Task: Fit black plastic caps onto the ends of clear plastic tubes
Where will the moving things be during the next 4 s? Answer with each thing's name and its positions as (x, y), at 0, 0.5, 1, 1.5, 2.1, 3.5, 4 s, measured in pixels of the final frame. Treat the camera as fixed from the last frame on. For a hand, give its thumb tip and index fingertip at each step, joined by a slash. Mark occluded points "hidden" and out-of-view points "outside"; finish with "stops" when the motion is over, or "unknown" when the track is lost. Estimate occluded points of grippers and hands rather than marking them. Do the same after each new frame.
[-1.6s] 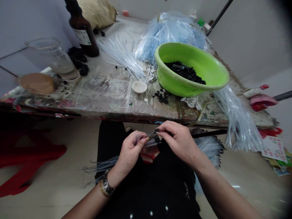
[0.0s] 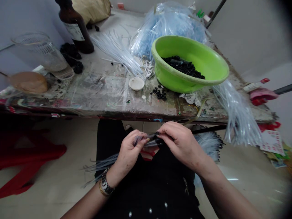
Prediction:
left hand: (146, 139)/(148, 142) (149, 139)/(151, 143) (149, 140)/(151, 141) (152, 142)/(154, 146) (150, 139)/(151, 144) (151, 141)/(152, 142) (153, 145)/(151, 148)
right hand: (161, 134)/(160, 139) (162, 135)/(159, 140) (161, 136)/(164, 140) (162, 138)/(164, 144) (161, 138)/(161, 133) (160, 139)/(158, 141) (155, 139)/(155, 142)

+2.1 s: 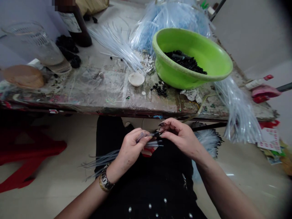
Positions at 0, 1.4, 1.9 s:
left hand: (149, 136)/(151, 141) (151, 138)/(151, 139) (153, 141)/(150, 145)
right hand: (161, 135)/(161, 130) (160, 136)/(158, 137) (155, 135)/(155, 138)

